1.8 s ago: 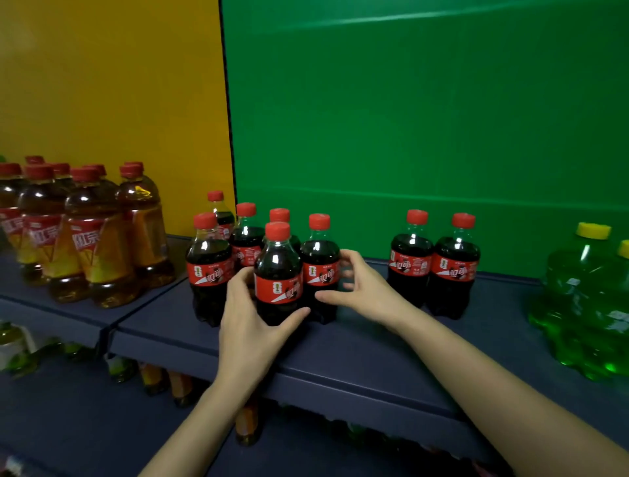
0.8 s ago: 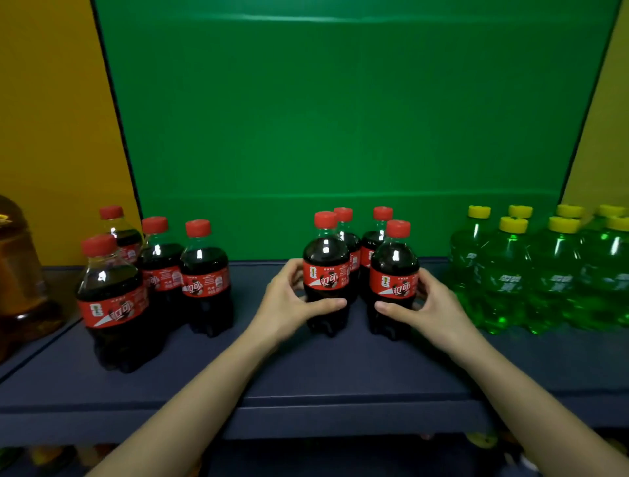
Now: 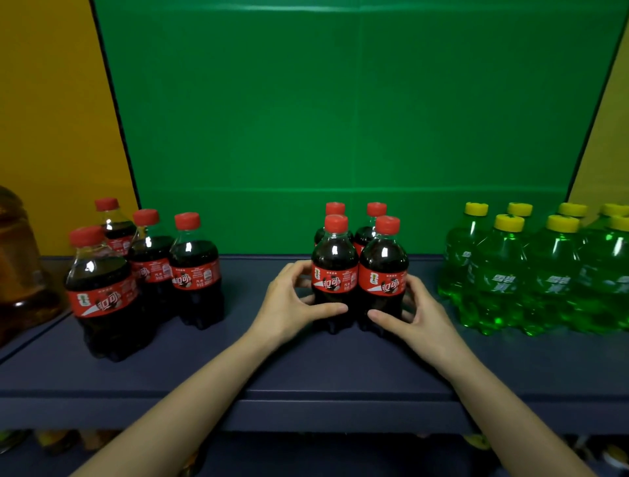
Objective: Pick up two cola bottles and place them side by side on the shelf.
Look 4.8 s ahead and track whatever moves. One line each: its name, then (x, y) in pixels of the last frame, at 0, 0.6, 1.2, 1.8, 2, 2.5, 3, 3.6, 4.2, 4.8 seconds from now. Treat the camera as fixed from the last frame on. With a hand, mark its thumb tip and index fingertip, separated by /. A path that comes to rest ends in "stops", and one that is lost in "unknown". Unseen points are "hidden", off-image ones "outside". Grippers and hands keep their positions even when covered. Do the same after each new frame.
small cola bottle with red cap: (103, 293) (103, 293) (117, 289) (233, 263) (237, 262) (247, 255) (246, 255) (236, 247) stops
small cola bottle with red cap: (197, 271) (197, 271) (187, 271) (266, 257) (270, 258) (277, 256) (272, 255) (258, 244) stops
left hand: (345, 306)/(326, 265) (174, 316)/(156, 312) (136, 327)/(109, 293) (239, 293)/(228, 255) (244, 290)/(230, 258) (253, 283)/(237, 256) (252, 283)/(237, 254) (234, 308)/(224, 269) (241, 292)/(238, 256) (111, 274)/(84, 256)
right hand: (367, 313)/(383, 271) (307, 308)/(305, 295) (168, 297)/(206, 258) (253, 276)/(289, 244) (259, 275)/(296, 251) (269, 281)/(307, 255) (270, 279)/(307, 255) (270, 287)/(309, 254) (252, 297)/(287, 257) (124, 302)/(166, 259)

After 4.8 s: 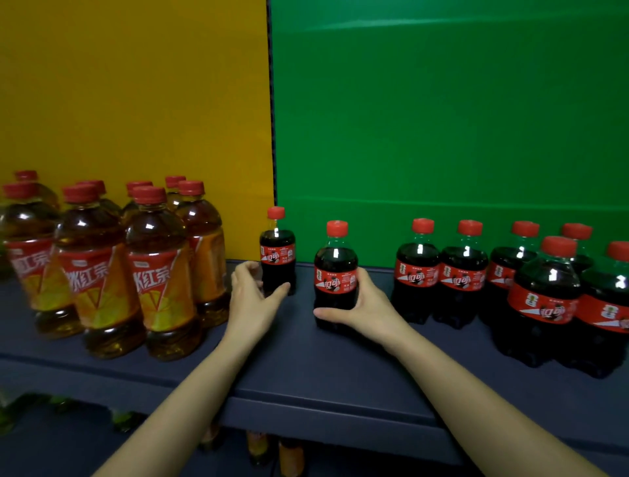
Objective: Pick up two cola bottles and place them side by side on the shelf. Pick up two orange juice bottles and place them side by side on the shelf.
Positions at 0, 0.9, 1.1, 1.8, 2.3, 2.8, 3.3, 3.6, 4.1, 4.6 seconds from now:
small cola bottle with red cap: (336, 275) (477, 303) (476, 300) (486, 300) stops
small cola bottle with red cap: (278, 253) (395, 284) (414, 292) (425, 292) (426, 292) (419, 291) stops
left hand: (286, 281)/(259, 262) (415, 319)/(387, 283) (437, 325)/(405, 290) (439, 334)/(408, 292) (435, 335)/(406, 300) (364, 333)/(355, 330) (95, 353)/(102, 355) (42, 343)/(38, 335) (11, 304)/outside (38, 296)/(65, 264)
right hand: (313, 312)/(335, 270) (444, 331)/(476, 287) (446, 332)/(477, 291) (469, 333)/(495, 323) (476, 334)/(502, 316) (457, 355)/(459, 347) (253, 356)/(248, 355) (178, 333)/(169, 325) (46, 327)/(32, 318) (1, 287)/(26, 242)

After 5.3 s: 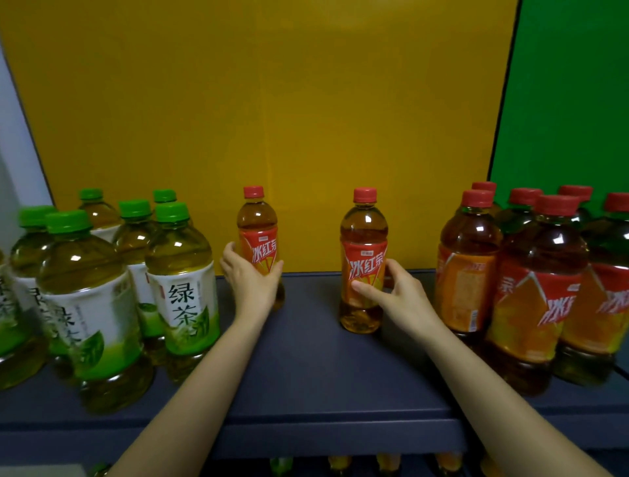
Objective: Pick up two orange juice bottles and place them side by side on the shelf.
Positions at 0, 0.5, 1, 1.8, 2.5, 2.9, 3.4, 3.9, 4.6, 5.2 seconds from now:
red-capped amber drink bottle: (364, 261) (351, 253) stops
red-capped amber drink bottle: (258, 246) (280, 253) (309, 252) (322, 218) stops
red-capped amber drink bottle: (468, 273) (468, 273) (468, 273) (468, 273) (463, 276) (458, 277) (351, 288) (328, 285) (306, 277) (308, 277)
red-capped amber drink bottle: (536, 295) (536, 295) (536, 295) (536, 295) (537, 298) (531, 297) (447, 286) (391, 276) (359, 273) (357, 273)
left hand: (282, 261)/(235, 240) (306, 275)/(272, 258) (339, 283)/(306, 261) (340, 309)/(328, 282) (488, 319)/(436, 261) (484, 311)/(439, 269) (374, 341)/(347, 284) (363, 332)/(313, 292) (325, 330)/(297, 290) (315, 329)/(288, 299)
right hand: (351, 280)/(366, 255) (342, 271)/(361, 245) (345, 272)/(361, 248) (417, 323)/(411, 286) (520, 356)/(549, 294) (508, 348)/(529, 293) (426, 334)/(452, 284) (366, 315)/(400, 275) (346, 314)/(371, 274) (418, 310)/(420, 284)

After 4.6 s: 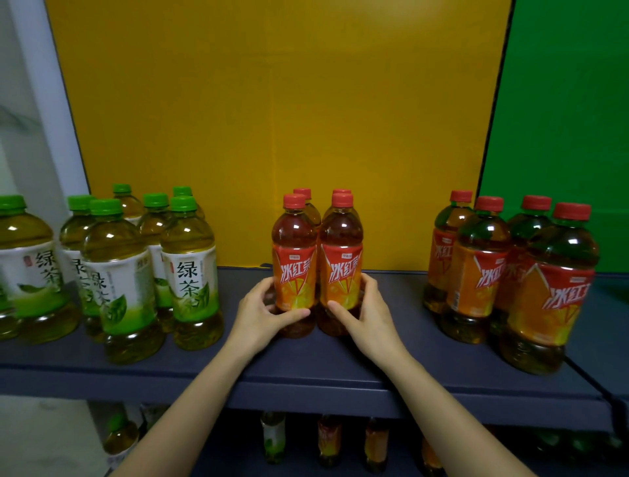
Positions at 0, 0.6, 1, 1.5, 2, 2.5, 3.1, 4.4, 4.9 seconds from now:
red-capped amber drink bottle: (477, 270) (477, 270) (477, 270) (480, 268) (483, 274) (484, 278) (443, 255) (435, 252) (435, 252)
red-capped amber drink bottle: (447, 251) (447, 251) (447, 251) (447, 251) (446, 242) (417, 257) (395, 250) (402, 249) (402, 249)
left hand: (308, 312)/(287, 278) (298, 309)/(276, 282) (404, 319)/(402, 312) (445, 272)/(429, 251) (454, 271)/(442, 260) (435, 286)/(400, 258) (413, 275)/(373, 256) (406, 298)/(378, 269) (463, 318)/(456, 307)
right hand: (327, 299)/(354, 267) (389, 299)/(393, 276) (482, 305)/(493, 272) (458, 301)/(496, 265) (453, 300)/(492, 266) (452, 305)/(487, 270) (416, 275)/(447, 251) (449, 292)/(455, 261) (544, 325)/(604, 282)

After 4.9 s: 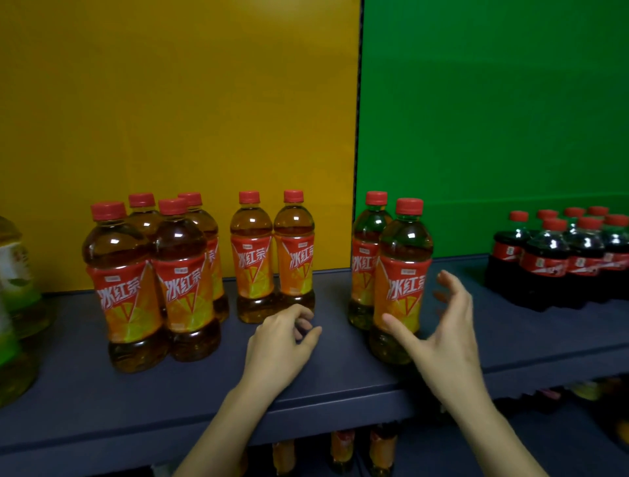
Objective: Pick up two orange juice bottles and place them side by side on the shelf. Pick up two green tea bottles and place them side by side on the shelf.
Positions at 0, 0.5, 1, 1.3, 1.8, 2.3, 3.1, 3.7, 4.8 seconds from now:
red-capped amber drink bottle: (369, 259) (373, 261) (359, 265) (296, 264) (241, 280) (240, 277) (244, 275) (244, 275) hidden
red-capped amber drink bottle: (402, 281) (439, 280) (459, 277) (391, 266) (309, 267) (302, 271) (294, 270) (294, 270) hidden
left hand: (320, 321)/(316, 310) (387, 299)/(349, 255) (375, 295)/(344, 261) (318, 293)/(276, 256) (271, 304)/(223, 278) (265, 306)/(214, 273) (245, 320)/(223, 291) outside outside
right hand: (381, 320)/(431, 272) (411, 316)/(440, 283) (431, 316)/(455, 281) (366, 307)/(393, 270) (286, 307)/(315, 268) (278, 316)/(307, 272) (301, 324)/(310, 293) (125, 415)/(118, 383) outside

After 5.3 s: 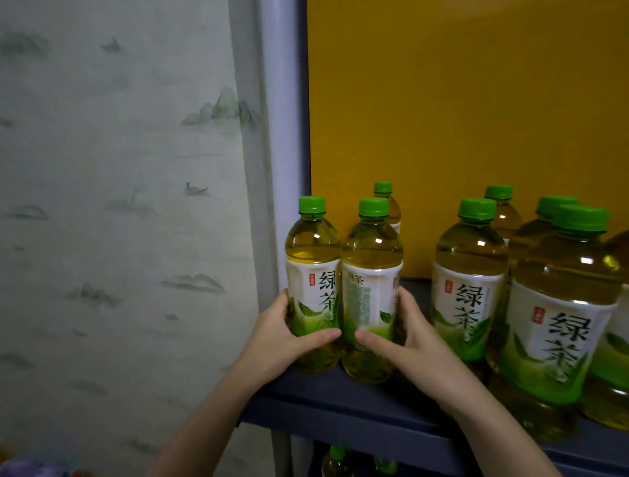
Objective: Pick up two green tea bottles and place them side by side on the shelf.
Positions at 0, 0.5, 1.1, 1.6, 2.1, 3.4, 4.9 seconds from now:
green tea bottle with green cap: (314, 283) (304, 260) (320, 251) (320, 250) (320, 250) (319, 250) (304, 229)
green tea bottle with green cap: (371, 290) (359, 271) (357, 256) stops
green tea bottle with green cap: (389, 216) (389, 216) (389, 216) (389, 216) (392, 232) (390, 215) (326, 271)
green tea bottle with green cap: (468, 290) (468, 290) (468, 290) (468, 290) (468, 290) (468, 290) (420, 286)
left hand: (339, 338)/(319, 291) (320, 303)/(307, 264) (322, 288)/(316, 260) (323, 287)/(317, 257) (324, 287)/(317, 256) (325, 286)/(313, 256) (340, 297)/(321, 263)
right hand: (353, 334)/(372, 278) (330, 301)/(363, 272) (338, 284)/(374, 253) (380, 246)/(391, 240) (372, 262)/(398, 241) (367, 243)/(406, 213) (379, 322)/(407, 277)

